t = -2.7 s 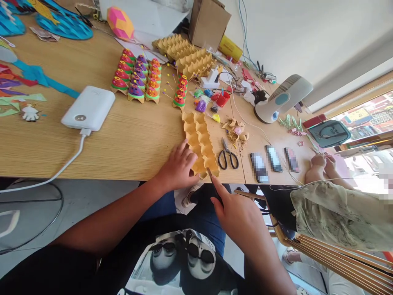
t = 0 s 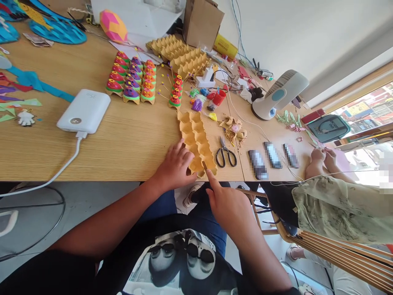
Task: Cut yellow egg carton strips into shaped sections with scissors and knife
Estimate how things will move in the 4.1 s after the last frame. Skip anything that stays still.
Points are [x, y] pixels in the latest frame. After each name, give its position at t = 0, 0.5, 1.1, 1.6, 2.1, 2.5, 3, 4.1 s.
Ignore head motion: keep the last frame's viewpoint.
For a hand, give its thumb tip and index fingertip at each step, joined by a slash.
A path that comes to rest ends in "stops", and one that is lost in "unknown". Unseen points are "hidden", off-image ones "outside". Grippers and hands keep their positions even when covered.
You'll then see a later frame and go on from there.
red and black utility knife: [205, 169] [205, 167] [209, 180] [218, 191] [212, 182] [211, 182] [209, 179] [208, 176]
right hand: [211, 191]/[210, 171] [210, 190]/[209, 170] [214, 206]/[212, 186] [221, 203]/[219, 181] [220, 205]/[215, 184] [219, 208]/[214, 183] [215, 204]/[211, 181] [215, 203]/[210, 179]

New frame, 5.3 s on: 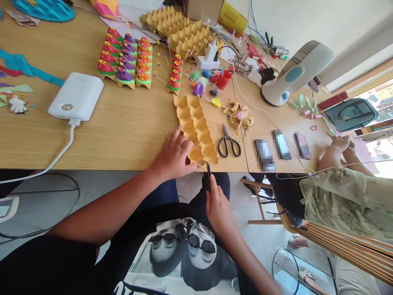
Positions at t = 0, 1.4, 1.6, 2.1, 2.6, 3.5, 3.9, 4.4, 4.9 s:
red and black utility knife: [209, 176] [211, 170] [212, 171] [211, 170] [211, 170] [210, 169] [208, 164] [207, 160] [207, 159]
right hand: [209, 193]/[210, 176] [217, 194]/[213, 173] [217, 194]/[214, 173] [216, 195]/[212, 174] [216, 194]/[212, 173] [216, 194]/[212, 172] [214, 190]/[211, 167] [212, 188]/[210, 166] [210, 186]/[209, 163]

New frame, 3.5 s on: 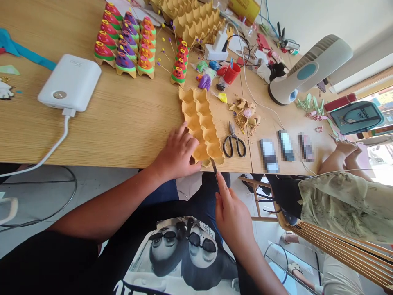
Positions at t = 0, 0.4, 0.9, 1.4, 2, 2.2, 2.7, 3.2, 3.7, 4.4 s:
red and black utility knife: [215, 170] [213, 164] [212, 160] [211, 159] [211, 158] [213, 166] [212, 158] [212, 158] [213, 165] [213, 165]
right hand: [220, 196]/[217, 173] [218, 191]/[216, 168] [216, 189]/[215, 166] [214, 187]/[214, 163] [214, 184]/[214, 162] [216, 192]/[216, 169] [213, 185]/[215, 163] [214, 185]/[215, 163] [216, 193]/[215, 170] [215, 192]/[215, 169]

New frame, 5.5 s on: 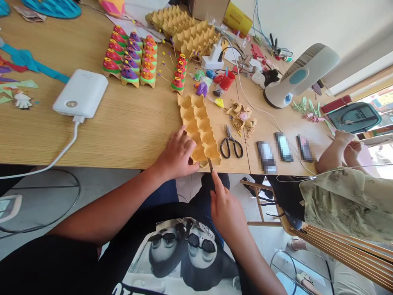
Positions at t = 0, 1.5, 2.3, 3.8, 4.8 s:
red and black utility knife: [211, 167] [209, 159] [211, 168] [209, 159] [210, 162]
right hand: [214, 193]/[213, 172] [212, 185]/[211, 163] [215, 193]/[213, 172] [211, 184]/[212, 163] [213, 187]/[212, 165]

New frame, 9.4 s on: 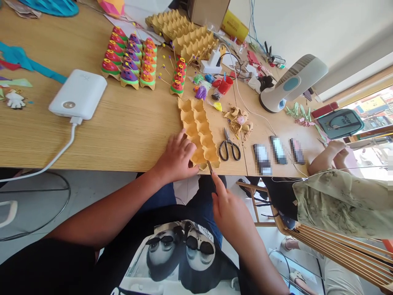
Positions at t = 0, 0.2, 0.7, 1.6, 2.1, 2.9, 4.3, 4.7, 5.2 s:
red and black utility knife: [211, 170] [208, 164] [210, 168] [208, 162] [208, 161] [208, 162] [213, 173] stops
right hand: [215, 196]/[212, 175] [213, 190]/[211, 168] [214, 193]/[211, 171] [212, 189]/[211, 167] [211, 186]/[210, 165] [211, 187]/[210, 167] [219, 196]/[215, 174] stops

